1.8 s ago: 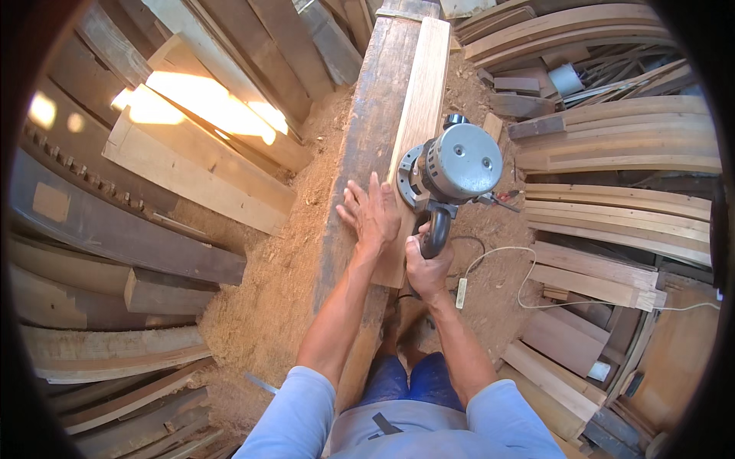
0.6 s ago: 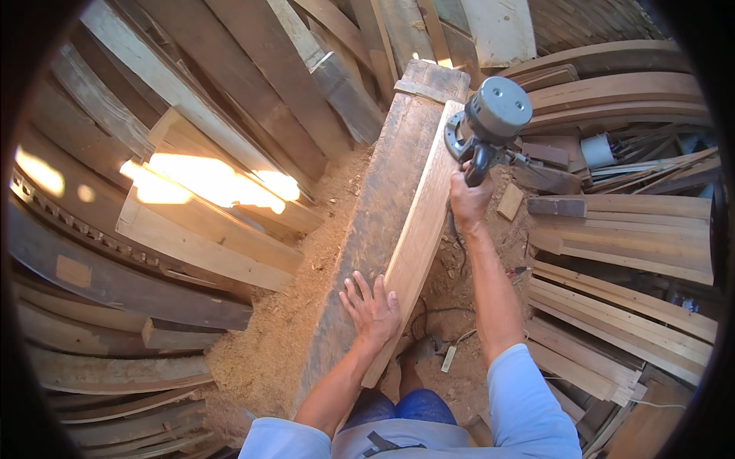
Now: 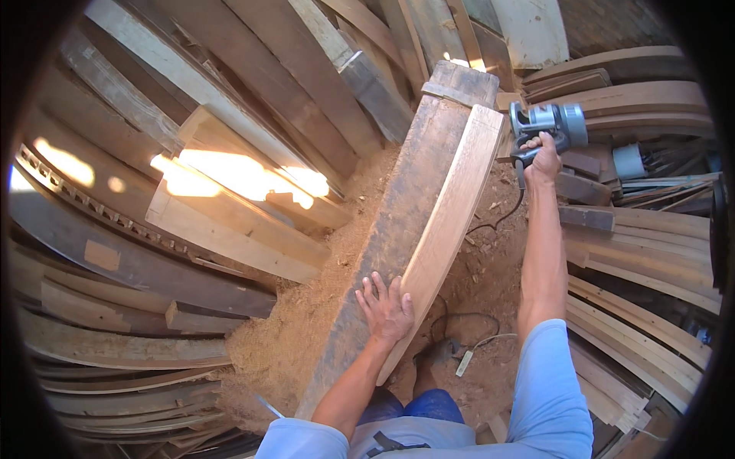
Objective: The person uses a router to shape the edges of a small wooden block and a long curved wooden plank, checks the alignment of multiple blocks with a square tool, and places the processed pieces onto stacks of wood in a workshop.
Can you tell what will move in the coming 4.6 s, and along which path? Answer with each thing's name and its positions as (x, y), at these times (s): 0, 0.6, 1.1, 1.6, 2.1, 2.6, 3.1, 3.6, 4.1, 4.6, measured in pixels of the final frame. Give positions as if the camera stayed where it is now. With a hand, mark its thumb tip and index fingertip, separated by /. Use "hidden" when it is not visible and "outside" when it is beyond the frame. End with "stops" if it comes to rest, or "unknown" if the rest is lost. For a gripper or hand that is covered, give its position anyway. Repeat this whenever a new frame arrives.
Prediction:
gray electric router: (549, 127) (505, 273) (510, 273) (496, 290) stops
narrow wooden plank with slotted ends: (443, 232) (426, 234) (412, 244) (418, 238) (435, 240) (428, 297) (577, 341) (352, 445) outside hidden
left hand: (406, 296)/(394, 277) (393, 298)/(382, 279) (387, 297)/(376, 277) (385, 291)/(373, 271) (424, 299)/(400, 262) (411, 360)/(407, 312) (414, 428)/(404, 363) outside unknown
right hand: (540, 132)/(541, 139) (513, 263)/(512, 268) (514, 283)/(510, 280) (473, 313)/(473, 314) (489, 370)/(487, 371) (460, 357)/(465, 344) (409, 413)/(461, 371) (343, 363)/(370, 333) (322, 428)/(330, 407) (452, 379)/(472, 356)

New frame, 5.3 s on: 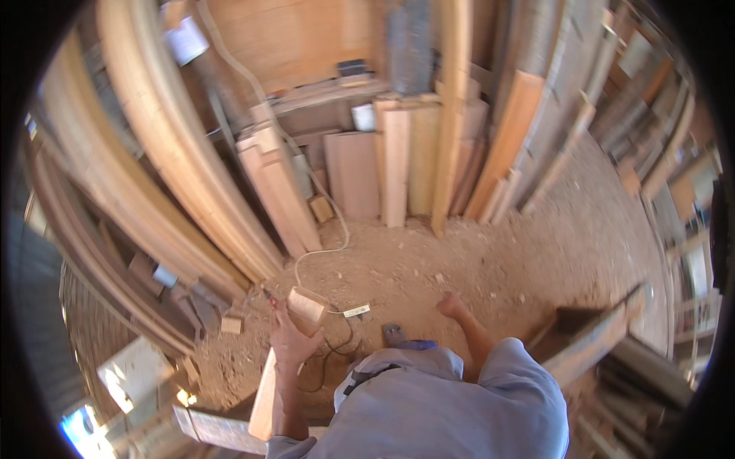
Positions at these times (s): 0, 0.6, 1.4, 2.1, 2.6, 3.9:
narrow wooden plank with slotted ends: (284, 358) (333, 351) (334, 349) (206, 381) outside outside
metal try square: hidden (468, 415) (462, 409) (390, 305) (366, 323) (192, 381)
left hand: (319, 330)/(283, 300) (360, 337)/(339, 301) (359, 338)/(335, 302) (230, 359)/(173, 346) outside outside
right hand: (438, 304)/(441, 303) (462, 385)/(469, 386) (453, 406)/(453, 412) (394, 313)/(394, 306) (384, 326)/(386, 324) (222, 349)/(232, 338)

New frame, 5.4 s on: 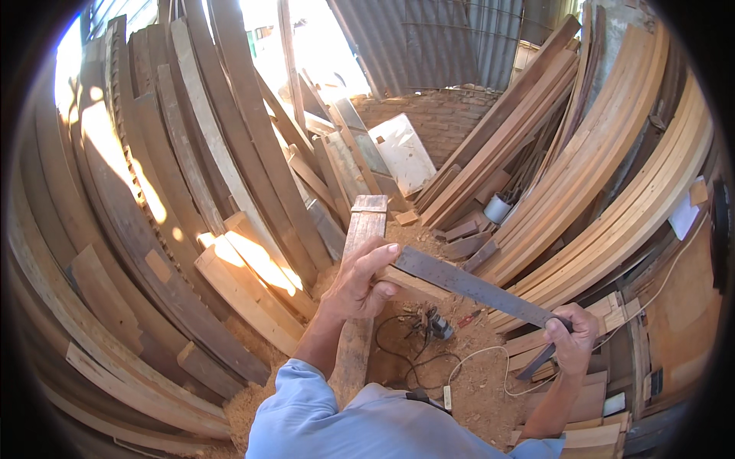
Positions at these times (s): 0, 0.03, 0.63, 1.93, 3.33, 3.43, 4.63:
narrow wooden plank with slotted ends: (408, 283) (408, 283) (409, 277) (407, 274) (382, 233) (373, 223) (225, 256)
metal try square: (488, 295) (488, 295) (489, 289) (482, 283) (510, 276) (488, 283) (410, 299)
left hand: (397, 293)/(394, 245) (397, 293)/(395, 245) (400, 285)/(397, 239) (392, 278)/(383, 235) (390, 245)/(364, 207) (381, 239)/(360, 213) (223, 261)/(223, 258)
right hand: (551, 320)/(551, 323) (551, 320)/(551, 322) (551, 315)/(551, 320) (543, 306)/(542, 309) (540, 311)/(537, 320) (522, 315)/(519, 323) (425, 306)/(423, 307)

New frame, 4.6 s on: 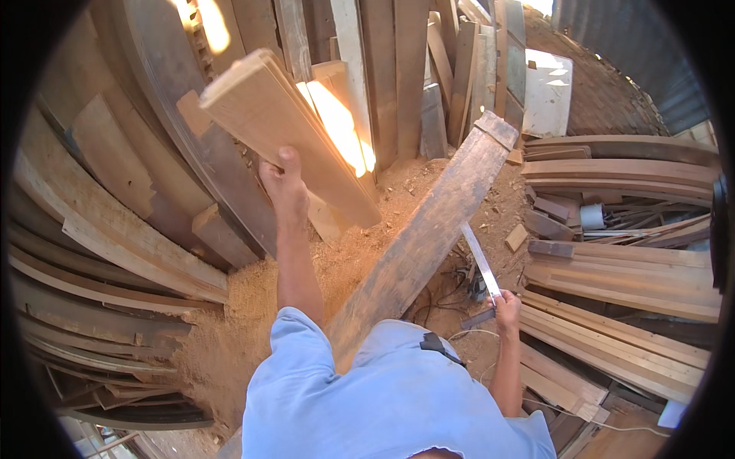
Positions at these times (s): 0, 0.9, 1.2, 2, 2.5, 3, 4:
narrow wooden plank with slotted ends: (294, 140) (288, 211) (348, 223) (372, 236) (371, 237) (364, 266) (355, 255)
metal try square: (485, 273) (433, 235) (425, 230) stops
wide wooden board with slotted ends: (327, 216) (327, 216) (327, 216) (290, 148) (283, 166) (287, 257) (250, 220)
left hand: (287, 152)/(289, 138) (268, 212)/(286, 206) (317, 203)/(343, 202) (285, 119)/(265, 108) (279, 171)/(259, 168) (269, 296)/(255, 288) (260, 243)/(240, 229)
right hand: (494, 292)/(490, 290) (418, 258)/(423, 245) (345, 246)/(352, 198) (370, 251)/(364, 223) (367, 248)/(363, 221) (369, 278)/(358, 248) (356, 268)/(346, 239)

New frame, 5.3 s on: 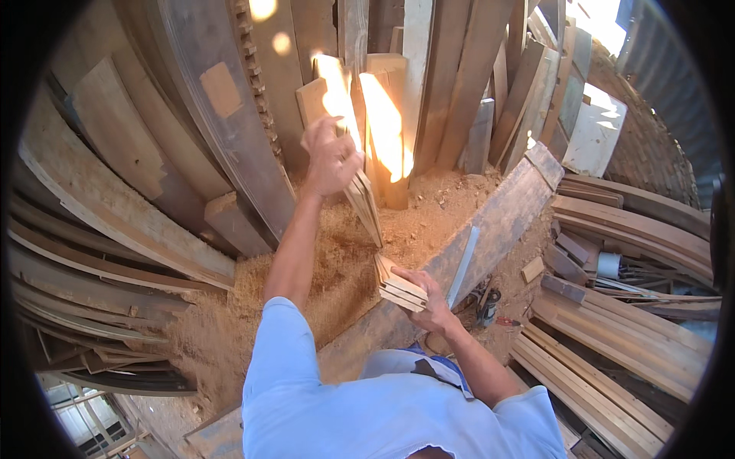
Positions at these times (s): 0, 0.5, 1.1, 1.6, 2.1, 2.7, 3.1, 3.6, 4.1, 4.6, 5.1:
narrow wooden plank with slotted ends: (399, 287) (405, 281) (413, 275) (420, 267) (426, 263) (416, 240) (361, 206) (350, 187) (364, 166) (358, 158) (358, 158)
metal try square: (463, 270) (463, 270) (463, 270) (463, 270) (463, 270) (463, 270) (463, 270) (463, 270) (464, 270) (475, 296) (458, 372)
wide wooden board with slotted ends: (356, 189) (362, 166) (362, 165) (356, 162) (346, 159) (323, 160) stops
left hand: (357, 154)/(350, 154) (378, 171)/(349, 145) (357, 162)/(341, 152) (351, 157)/(334, 152) (333, 145)/(315, 145) (403, 260)/(401, 226) (347, 219)/(358, 190) (346, 179)/(335, 168) (364, 147)/(352, 143) (430, 266)/(426, 245) (412, 308)/(431, 278)
right hand: (401, 302)/(397, 272) (399, 292)/(399, 266) (403, 290)/(404, 263) (406, 280)/(407, 258) (414, 277)/(416, 259) (400, 257)/(400, 238) (376, 234)/(381, 209) (444, 274)/(453, 260) (450, 301)/(469, 289) (460, 321)/(459, 320) (447, 383)/(442, 384)

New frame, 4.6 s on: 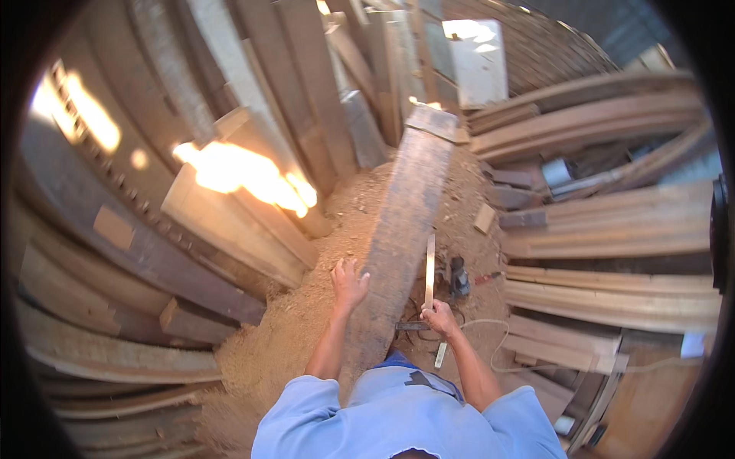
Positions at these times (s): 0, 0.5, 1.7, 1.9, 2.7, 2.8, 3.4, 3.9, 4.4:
metal try square: (430, 281) (458, 350) (484, 372) stops
long pale wooden plank: hidden outside outside outside outside outside outside outside (626, 449)
left hand: (369, 277)/(355, 260) (376, 321)/(378, 286) (408, 354)/(403, 348) (425, 352)/(420, 347) (459, 408)/(454, 405) (459, 416)/(454, 413) (448, 417)/(445, 416) outside/(514, 452) outside
right hand: (424, 312)/(423, 311) (451, 368)/(447, 371) (439, 416)/(438, 416) (420, 426)/(415, 426) outside outside outside outside outside

